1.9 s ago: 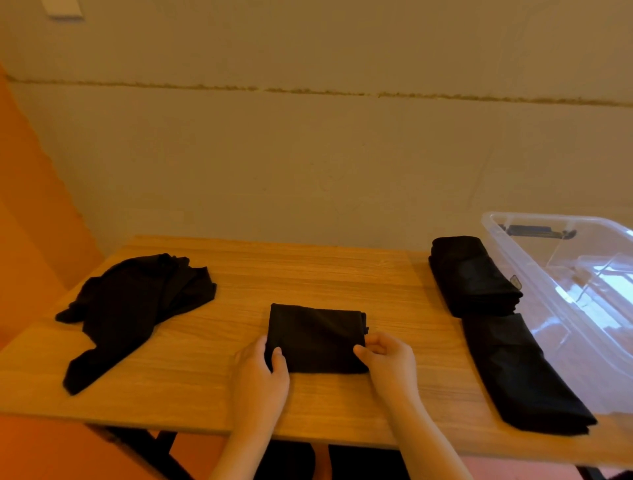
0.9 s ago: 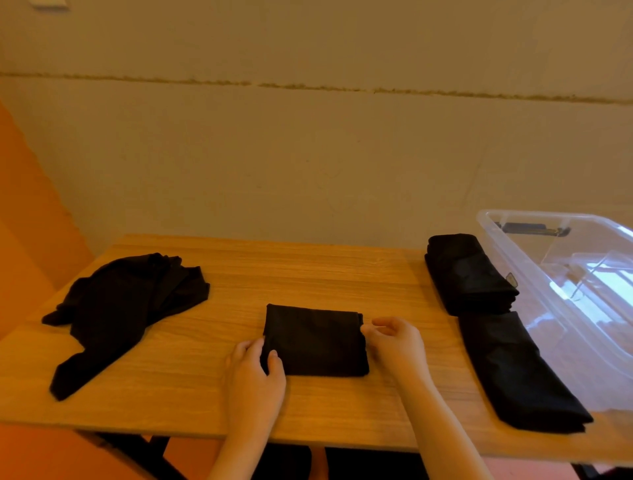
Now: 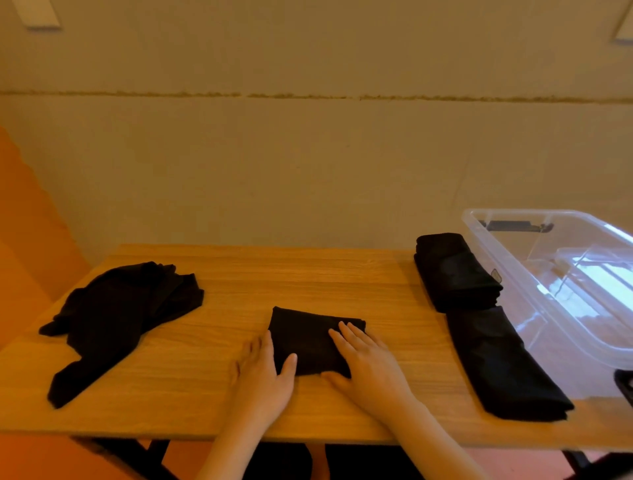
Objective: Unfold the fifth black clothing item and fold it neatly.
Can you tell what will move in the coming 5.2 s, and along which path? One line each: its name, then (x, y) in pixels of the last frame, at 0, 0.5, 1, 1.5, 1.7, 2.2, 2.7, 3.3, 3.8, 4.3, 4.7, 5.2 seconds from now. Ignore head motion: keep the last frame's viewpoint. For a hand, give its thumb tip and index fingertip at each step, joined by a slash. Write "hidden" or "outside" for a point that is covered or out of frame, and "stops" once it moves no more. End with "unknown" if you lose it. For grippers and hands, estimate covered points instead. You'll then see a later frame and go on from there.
folded black garment: (315, 341) (338, 359) (402, 369) (392, 368) (387, 363) (421, 371) (404, 379) (405, 383) (412, 403) (410, 400) (550, 328) (576, 339)
left hand: (291, 346)/(263, 320) (293, 311)/(278, 298) (337, 341)/(344, 340) (318, 350)/(330, 304) (322, 347)/(340, 323) (342, 364)/(355, 351) (343, 334)/(328, 313) (328, 362)/(326, 375) (328, 380)/(321, 380) (349, 369)/(347, 348) (412, 297)/(429, 296) (449, 332)/(475, 324)
right hand: (317, 366)/(328, 318) (344, 348)/(336, 340) (384, 341)/(383, 345) (373, 382)/(369, 329) (378, 361)/(371, 327) (411, 351)/(397, 336) (394, 353)/(398, 318) (420, 387)/(407, 376) (411, 431)/(397, 419) (402, 374)/(405, 351) (498, 333)/(490, 313) (509, 399)/(488, 385)

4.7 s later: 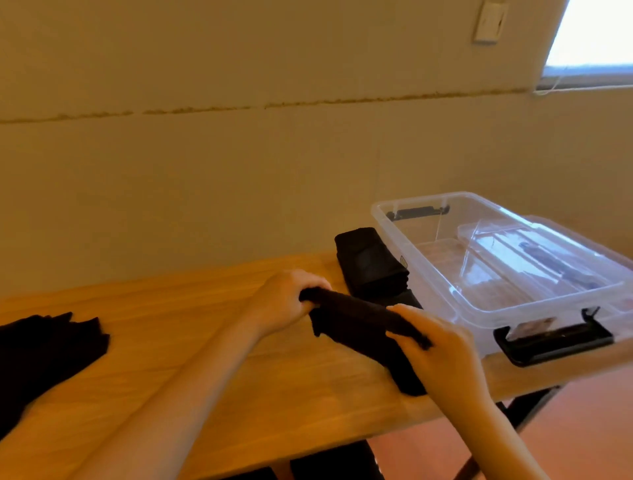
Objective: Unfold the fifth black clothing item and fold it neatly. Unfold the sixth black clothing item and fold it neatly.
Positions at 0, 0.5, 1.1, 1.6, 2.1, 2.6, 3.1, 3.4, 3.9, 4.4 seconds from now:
folded black garment: (364, 323) (419, 327) (421, 327) (381, 301) stops
black sleeveless top: (44, 351) (44, 351) (44, 351) (44, 351) (44, 351) outside (14, 288) (87, 254) (228, 209) (241, 221)
crumpled black garment: outside outside outside outside outside outside (21, 399) (68, 394) (131, 367) (70, 364)
left hand: (322, 298)/(337, 294) (370, 322)/(390, 310) (401, 330)/(402, 298) (267, 334)/(258, 300) (39, 400)/outside (25, 411)/outside (61, 333)/(22, 290) (91, 241)/(94, 218) (188, 299)/(189, 286) (122, 346)/(110, 323)
right hand: (393, 319)/(383, 302) (411, 377)/(400, 367) (406, 346)/(410, 343) (289, 345)/(301, 298) (73, 367)/(89, 318) (79, 323)/(70, 328) (58, 208)/(43, 217) (84, 112)/(70, 117) (222, 48)/(210, 52) (245, 93)/(236, 98)

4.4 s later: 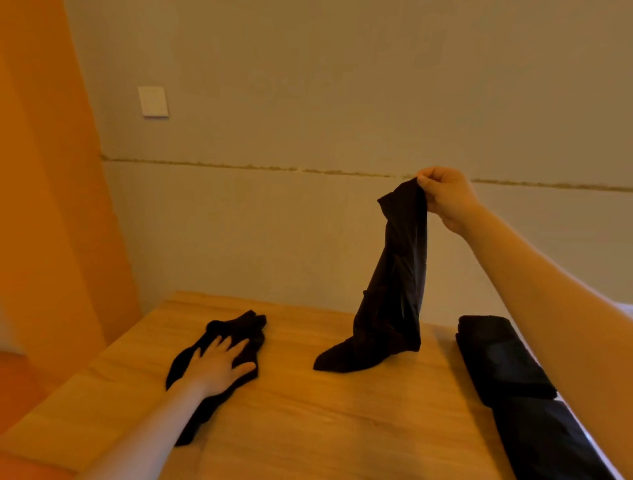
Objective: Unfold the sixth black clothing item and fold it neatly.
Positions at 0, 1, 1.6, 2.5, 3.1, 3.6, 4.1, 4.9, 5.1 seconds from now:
black sleeveless top: (393, 287) (376, 290) (371, 264) (369, 285) (352, 288) (327, 309) (317, 382) (360, 358) (376, 315)
crumpled black garment: (218, 364) (239, 350) stops
left hand: (254, 363)/(246, 338) (400, 190)/(398, 183) (339, 195)/(339, 207) (350, 165)/(344, 177) (363, 140)/(367, 143) (247, 148)/(255, 150) (291, 271)/(287, 267) (394, 270)/(389, 268) (399, 225)/(396, 233)
right hand: (417, 178)/(410, 182) (392, 157)/(385, 163) (458, 137)/(452, 148) (382, 172)/(383, 180) (351, 206)/(344, 193) (356, 239)/(356, 250) (344, 262)/(343, 276) (379, 263)/(381, 269) (401, 204)/(399, 213)

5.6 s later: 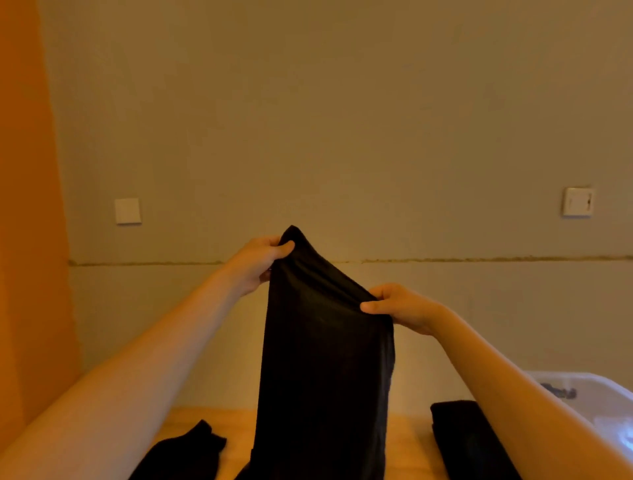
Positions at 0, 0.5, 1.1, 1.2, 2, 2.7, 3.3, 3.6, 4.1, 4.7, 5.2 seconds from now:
black sleeveless top: (324, 371) (317, 325) (346, 323) (364, 331) (379, 356) (351, 356) (346, 370) (342, 362) (305, 351) (307, 294) (307, 307)
left hand: (296, 242)/(301, 248) (243, 184)/(242, 192) (254, 215)/(261, 207) (321, 238)/(324, 225) (368, 261)/(373, 266) (325, 240)/(328, 254) (313, 346)/(323, 344) (246, 309)/(248, 321) (194, 230)/(191, 251) (215, 167)/(214, 182) (197, 206)/(197, 223)
right hand: (358, 312)/(352, 313) (401, 255)/(397, 265) (382, 219)/(372, 225) (363, 224)/(354, 234) (358, 234)/(352, 242) (378, 261)/(367, 265) (373, 255)/(368, 268) (401, 256)/(390, 269) (394, 276)/(412, 286) (400, 201)/(418, 211) (413, 212)/(412, 223)

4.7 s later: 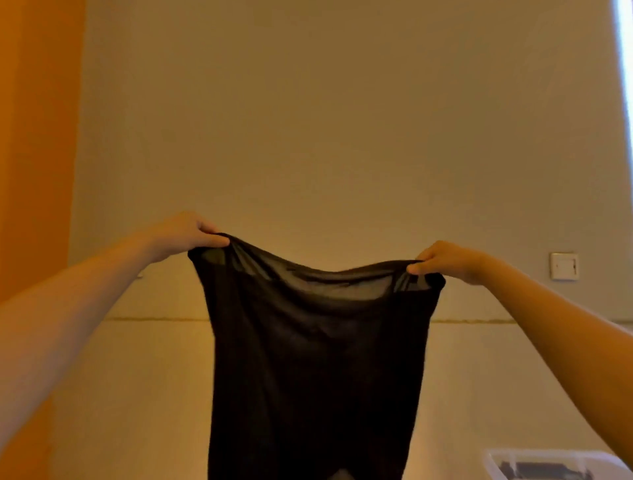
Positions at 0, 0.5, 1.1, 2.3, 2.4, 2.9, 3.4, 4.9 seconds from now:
black sleeveless top: (316, 371) (317, 385) (313, 398) (311, 414) (313, 418) (319, 414) (317, 405) (331, 311)
left hand: (230, 238)/(228, 251) (214, 279)/(209, 290) (218, 305)/(212, 313) (205, 305)/(204, 312) (210, 311)/(198, 315) (213, 291)/(219, 302) (210, 261)/(210, 263) (213, 223)/(221, 224)
right hand: (399, 273)/(416, 281) (411, 285)/(410, 293) (399, 300)/(403, 302) (433, 315)/(426, 315) (431, 317)/(429, 318) (429, 293)/(437, 304) (434, 290)/(431, 290) (453, 215)/(444, 217)

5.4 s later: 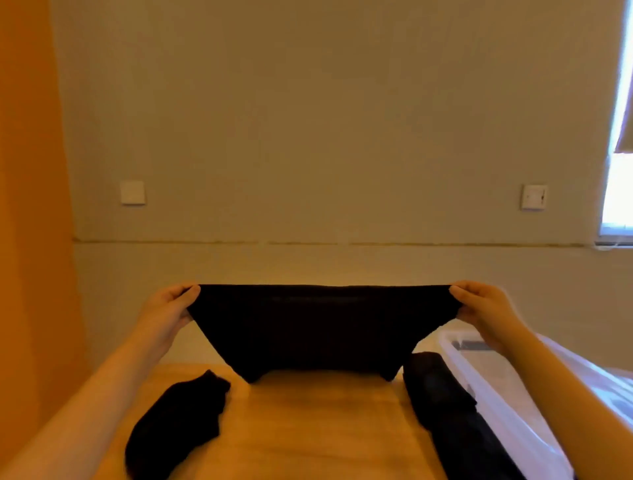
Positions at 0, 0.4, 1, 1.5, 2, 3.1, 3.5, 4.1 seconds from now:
black sleeveless top: (321, 329) (321, 463) outside outside outside (311, 426) (311, 426) (311, 459)
crumpled black garment: (176, 424) (176, 424) (176, 424) (176, 424) (176, 424) (148, 430) (150, 419) (150, 419)
left hand: (198, 289)/(210, 291) (166, 454)/(180, 452) outside outside (168, 420)/(179, 418) (188, 412)/(187, 394) (259, 426)/(255, 399) (254, 451)/(249, 420)
right hand: (446, 282)/(441, 293) (467, 438)/(462, 441) outside outside (455, 428)/(452, 430) (325, 414)/(332, 396) (320, 432)/(327, 403) (352, 439)/(366, 411)

